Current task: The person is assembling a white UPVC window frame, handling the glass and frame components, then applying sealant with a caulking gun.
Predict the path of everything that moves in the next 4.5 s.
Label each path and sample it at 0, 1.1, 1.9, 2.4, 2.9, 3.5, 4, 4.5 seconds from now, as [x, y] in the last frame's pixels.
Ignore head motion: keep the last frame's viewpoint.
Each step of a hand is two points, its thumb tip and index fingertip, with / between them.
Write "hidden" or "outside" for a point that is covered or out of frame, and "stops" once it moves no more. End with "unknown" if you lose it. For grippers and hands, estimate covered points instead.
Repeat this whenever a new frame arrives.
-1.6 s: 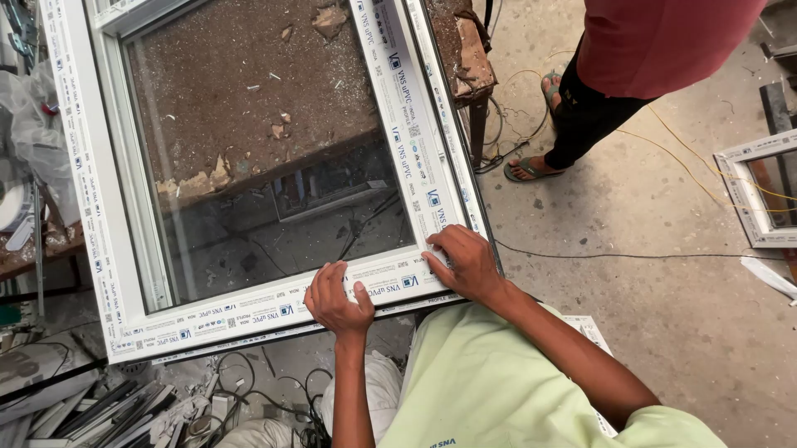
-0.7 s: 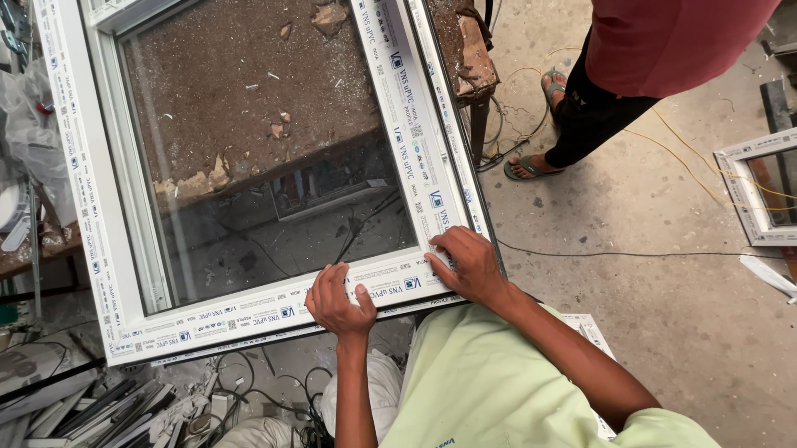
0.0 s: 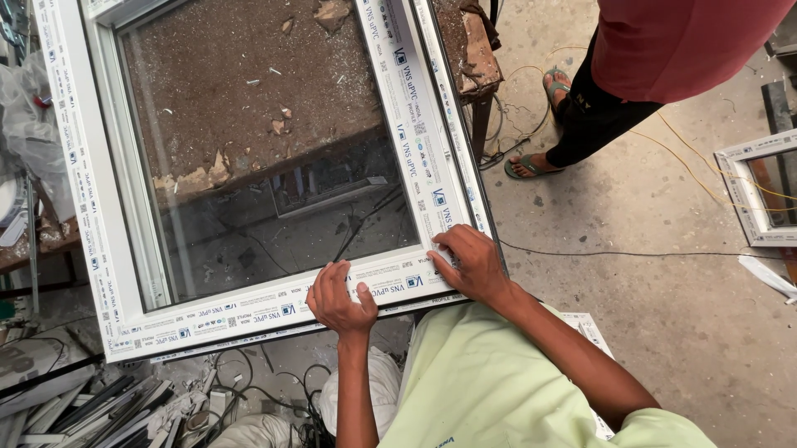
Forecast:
white uPVC window frame with glass: [268, 142] [272, 136] [275, 142] [275, 146] [266, 155] [253, 151] [241, 166] [245, 152]

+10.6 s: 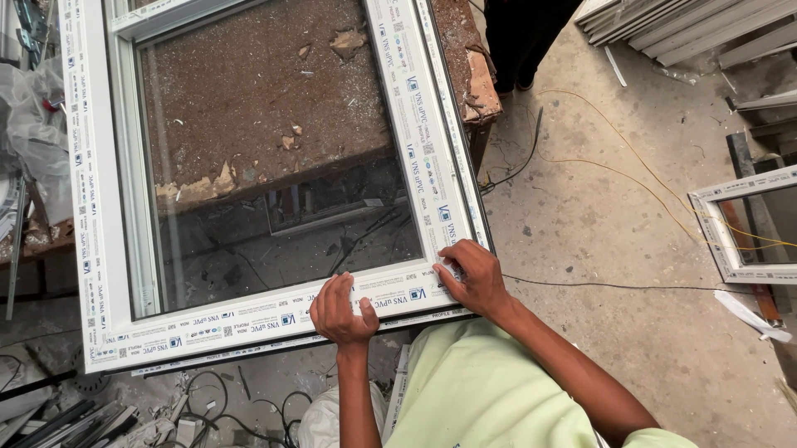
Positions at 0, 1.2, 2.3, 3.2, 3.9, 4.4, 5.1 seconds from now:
white uPVC window frame with glass: [270, 141] [272, 140] [273, 142] [273, 116] [253, 111] [255, 107] [252, 77]
left hand: [363, 294]/[351, 277] [364, 292]/[352, 276] [365, 294]/[353, 278] [377, 111]/[348, 88] [347, 26]/[313, 12] [342, 2]/outside [339, 38]/[318, 16]
right hand: [438, 266]/[442, 256] [438, 267]/[442, 255] [439, 267]/[444, 254] [433, 256]/[439, 246] [392, 216]/[392, 198] [275, 170]/[259, 149] [281, 179]/[264, 153]

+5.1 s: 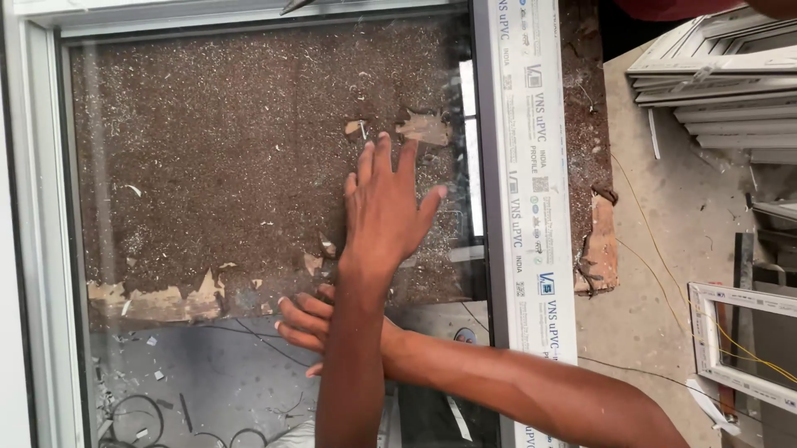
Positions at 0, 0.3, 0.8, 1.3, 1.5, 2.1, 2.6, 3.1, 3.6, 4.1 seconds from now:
white uPVC window frame with glass: [284, 218] [280, 214] [279, 211] [280, 212] [279, 212] [268, 213] [261, 218] stops
left hand: [440, 191]/[409, 140] [449, 197]/[419, 142] [451, 200]/[423, 146] [451, 199]/[423, 146] [450, 198]/[424, 147] [450, 197]/[422, 147] [449, 203]/[423, 151] [454, 201]/[428, 153] [439, 185]/[403, 138] [433, 180]/[389, 143]

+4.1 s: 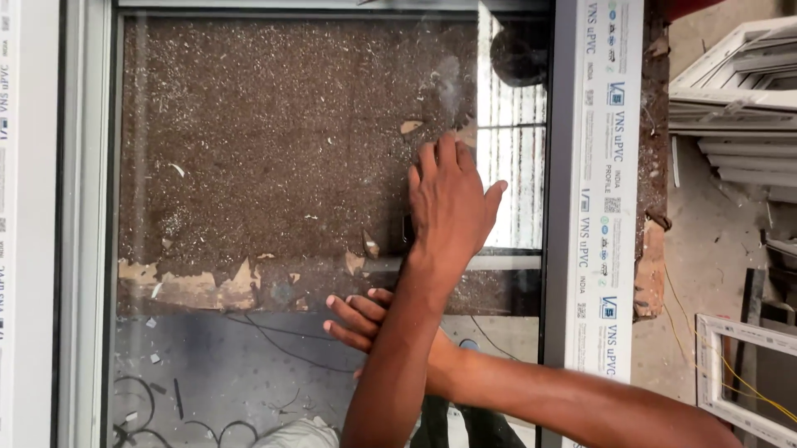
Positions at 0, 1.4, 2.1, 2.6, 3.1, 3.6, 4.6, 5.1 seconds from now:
white uPVC window frame with glass: [321, 209] [339, 209] [342, 211] [340, 210] [339, 212] [339, 211] [333, 206] [334, 205]
left hand: [504, 186]/[459, 144] [539, 238]/[516, 244] [546, 229]/[539, 166] [532, 224]/[520, 159] stops

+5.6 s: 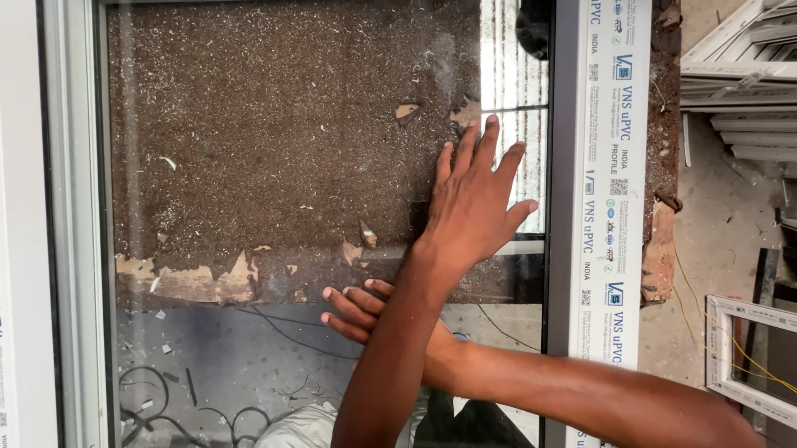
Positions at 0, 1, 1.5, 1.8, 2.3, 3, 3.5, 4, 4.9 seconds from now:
white uPVC window frame with glass: [324, 197] [324, 198] [326, 198] [325, 197] [319, 212] [335, 187] stops
left hand: [532, 204]/[515, 145] [530, 205]/[516, 145] [530, 205]/[516, 146] [516, 186]/[495, 122] [489, 113]/[443, 58] [534, 203]/[536, 122] [530, 194]/[530, 122] [496, 147]/[463, 83] [500, 147]/[469, 80]
right hand: [357, 359]/[328, 313] [364, 346]/[326, 313] [365, 348]/[326, 314] [366, 345]/[327, 312] [370, 353]/[329, 313] [361, 340]/[327, 308] [360, 343]/[328, 312] stops

